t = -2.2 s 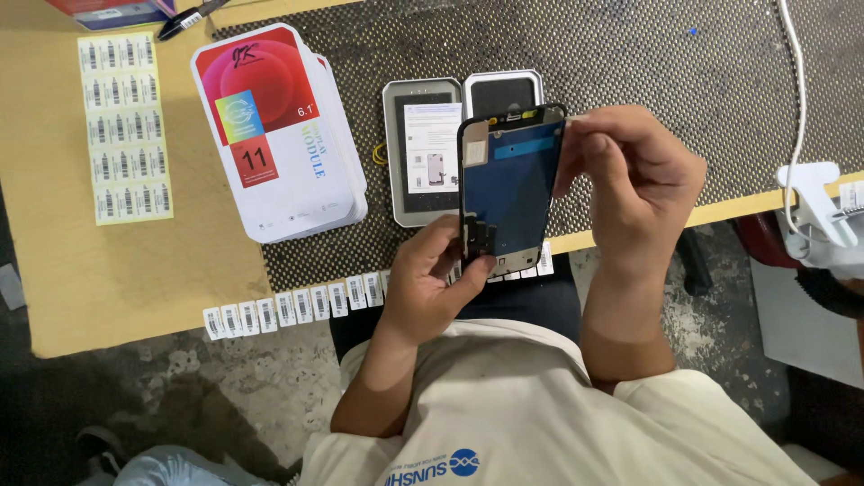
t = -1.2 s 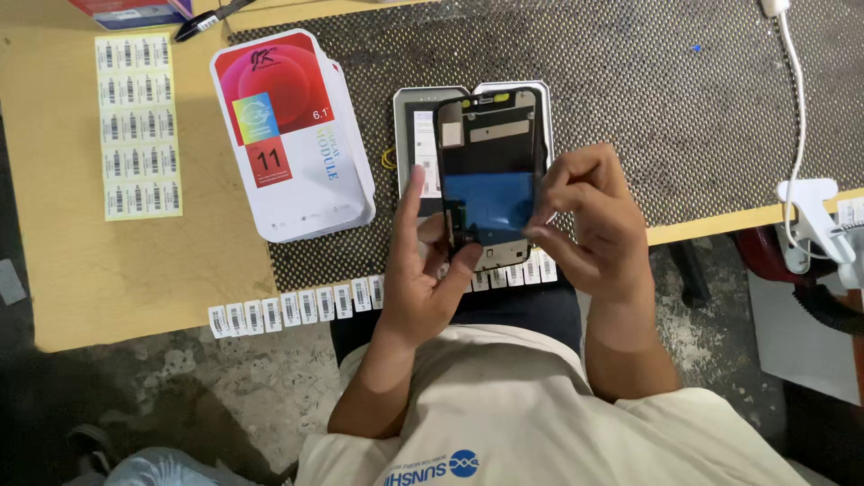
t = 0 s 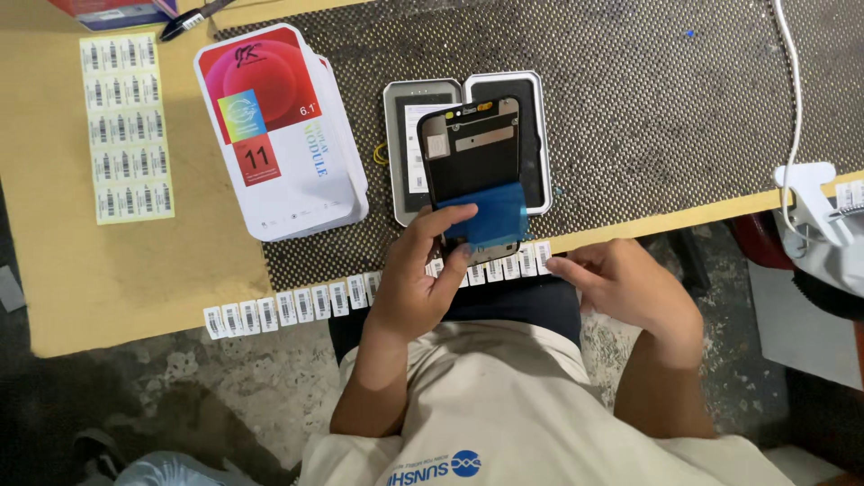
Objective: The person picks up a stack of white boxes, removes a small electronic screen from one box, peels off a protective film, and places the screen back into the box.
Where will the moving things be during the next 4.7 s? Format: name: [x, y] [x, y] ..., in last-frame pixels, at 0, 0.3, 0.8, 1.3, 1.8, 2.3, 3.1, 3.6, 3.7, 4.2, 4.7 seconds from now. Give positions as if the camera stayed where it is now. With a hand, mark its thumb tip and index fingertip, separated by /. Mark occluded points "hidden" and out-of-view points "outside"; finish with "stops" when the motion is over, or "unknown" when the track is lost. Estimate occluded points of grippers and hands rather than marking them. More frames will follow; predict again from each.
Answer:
phone screen with blue backing film: [474, 180] [480, 180] [493, 195] [499, 196] [500, 201] [511, 204] [518, 166] [525, 144] [507, 138] [512, 133] [515, 135]
small white barcode sticker: [543, 257] [559, 243] [499, 195] [497, 185] [497, 188] [511, 187] hidden hidden hidden hidden hidden
left hand: [465, 245]/[470, 204] [468, 242]/[474, 202] [480, 257]/[491, 223] [481, 257]/[488, 223] [480, 264]/[488, 225] [499, 261]/[445, 163] [532, 243]/[510, 172] [499, 212]/[481, 155] [494, 198]/[474, 141] [492, 182]/[479, 135] [502, 183]/[490, 139]
right hand: [558, 269]/[563, 283] [563, 257]/[553, 263] [496, 193]/[529, 183] [523, 173]/[588, 137] [542, 179]/[613, 96] [548, 245]/[516, 188] [506, 222]/[532, 165] [558, 177]/[553, 133] [555, 167]/[564, 121] [528, 195]/[528, 153] [518, 206]/[522, 157]

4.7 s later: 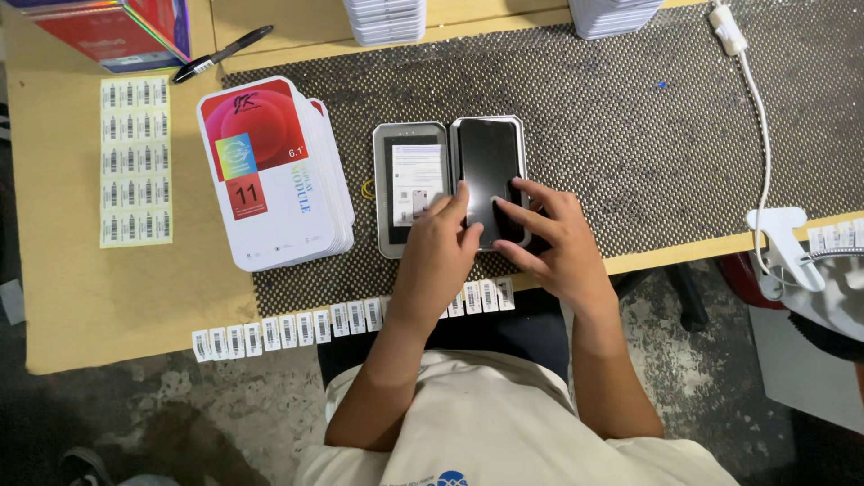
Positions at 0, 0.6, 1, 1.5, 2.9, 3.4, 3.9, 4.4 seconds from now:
red and white tin lid: [412, 188] [412, 188] [412, 188] [412, 188] [460, 168] [493, 180] stops
left hand: [478, 224]/[467, 183] [484, 249]/[475, 202] [475, 241]/[468, 203] [449, 243]/[466, 219] [477, 238]/[456, 184] [492, 250]/[492, 203] [482, 250]/[488, 210] [486, 259]/[472, 214]
right hand: [494, 246]/[497, 200] [498, 239]/[501, 202] [500, 237]/[505, 198] [516, 233]/[507, 198] [493, 239]/[505, 183] [530, 252]/[518, 189] [517, 251]/[517, 199] [471, 173]/[487, 136]

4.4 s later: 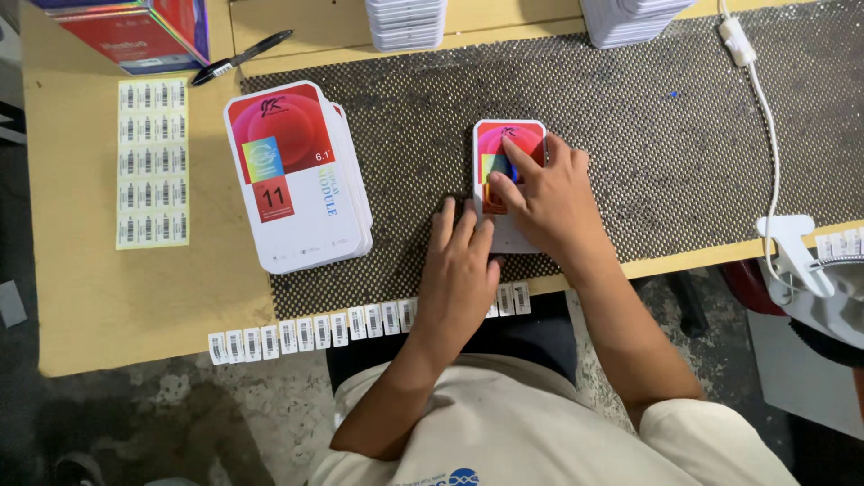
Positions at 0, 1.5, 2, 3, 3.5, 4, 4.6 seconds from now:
red and white tin lid: [510, 185] [624, 156] [638, 163] stops
red and white tin lid: [292, 175] [293, 173] [392, 186] [492, 182] [427, 174] [426, 179] [411, 197]
left hand: [504, 263]/[491, 218] [367, 232]/[294, 197] [456, 277]/[388, 226] [527, 239]/[472, 184] [414, 224]/[387, 179] [439, 228]/[388, 191] [486, 244]/[465, 192]
right hand: [492, 177]/[506, 141] [585, 174]/[611, 124] [556, 209]/[562, 169] [539, 224]/[546, 181] [528, 180]/[526, 150] [516, 116]/[516, 123] [507, 128]/[515, 136]

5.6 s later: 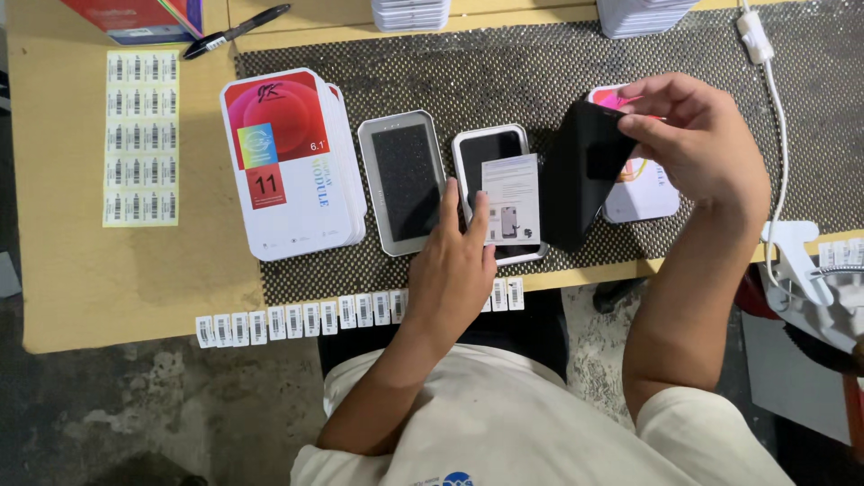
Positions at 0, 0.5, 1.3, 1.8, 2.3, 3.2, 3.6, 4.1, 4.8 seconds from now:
phone screen with blue backing film: [586, 173] [585, 183] [494, 225] [498, 242] [492, 209] [450, 162] [453, 165] [465, 168] [493, 184]
clear protective film: hidden hidden hidden [504, 236] [482, 256] [420, 350] [457, 351] [627, 303] [494, 203]
white instruction leaflet: [510, 200] [492, 200] [501, 208] [508, 215] stops
left hand: [488, 247]/[487, 195] [521, 277]/[490, 209] [490, 303]/[491, 302] [491, 307]/[492, 307] [485, 304]/[480, 306] [475, 270]/[473, 266] [468, 258]/[471, 256] [469, 264]/[463, 262] [474, 276]/[473, 251]
right hand: [623, 124]/[620, 99] [638, 124]/[638, 98] [528, 145]/[539, 146] [544, 159]/[546, 157] [483, 254]/[524, 280] [408, 433]/[389, 441] [483, 453]/[479, 456] [664, 306]/[660, 303] [558, 146]/[564, 140]

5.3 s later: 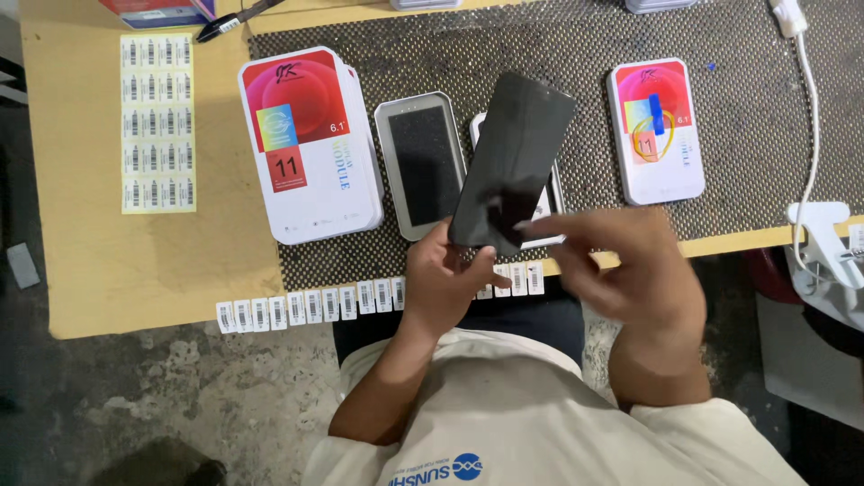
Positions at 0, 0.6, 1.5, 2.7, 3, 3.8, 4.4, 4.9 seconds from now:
phone screen with blue backing film: [512, 163] [527, 180] [530, 169] [530, 199] [512, 217] [510, 228] [510, 223] [517, 220]
left hand: [492, 250]/[490, 234] [495, 276]/[501, 250] [514, 275]/[501, 239] [491, 193]/[522, 164] [489, 194]/[496, 132] [487, 203]/[491, 139] [439, 175]/[484, 128] [490, 250]/[499, 238]
right hand: [573, 231]/[548, 232] [633, 113]/[600, 58] [526, 233]/[527, 224] [523, 258]/[530, 253] [522, 272]/[526, 261] [521, 282]/[524, 276] [526, 280]/[530, 276] [543, 235]/[544, 209]

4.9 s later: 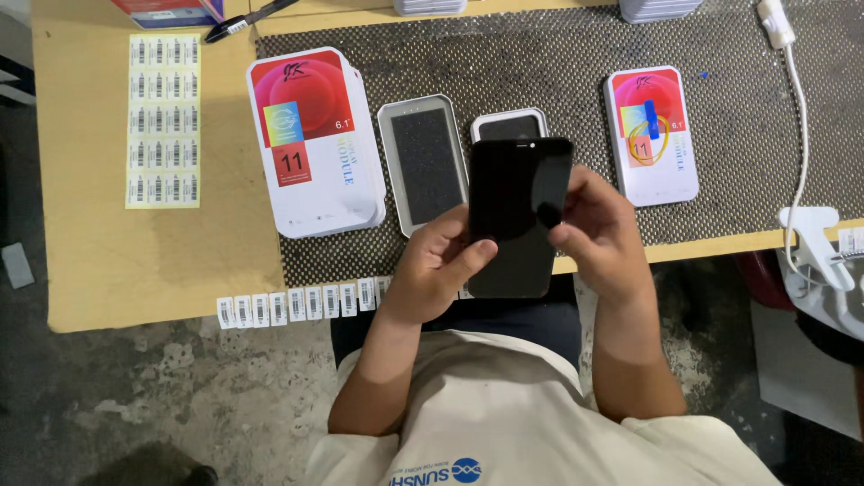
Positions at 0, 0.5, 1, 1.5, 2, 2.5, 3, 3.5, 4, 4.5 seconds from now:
phone screen with blue backing film: [517, 216] [527, 177] [487, 184] [510, 199] [513, 195] [518, 167] [516, 158] [506, 157] [510, 157] [527, 145]
left hand: [490, 245]/[500, 234] [541, 259]/[482, 169] [473, 233]/[462, 171] [488, 225]/[509, 229] [487, 219]/[505, 232] [483, 221]/[433, 153] [457, 208]/[425, 151] [450, 201]/[423, 147] [452, 203]/[436, 150] [475, 199]/[466, 143]
right hand: [543, 231]/[544, 206] [539, 157]/[543, 139] [525, 221]/[518, 164] [535, 236]/[534, 195] [535, 232]/[537, 195] [536, 205]/[544, 162] [538, 186]/[542, 149] [523, 182]/[529, 144] [537, 176]/[540, 125] [530, 175]/[564, 104]

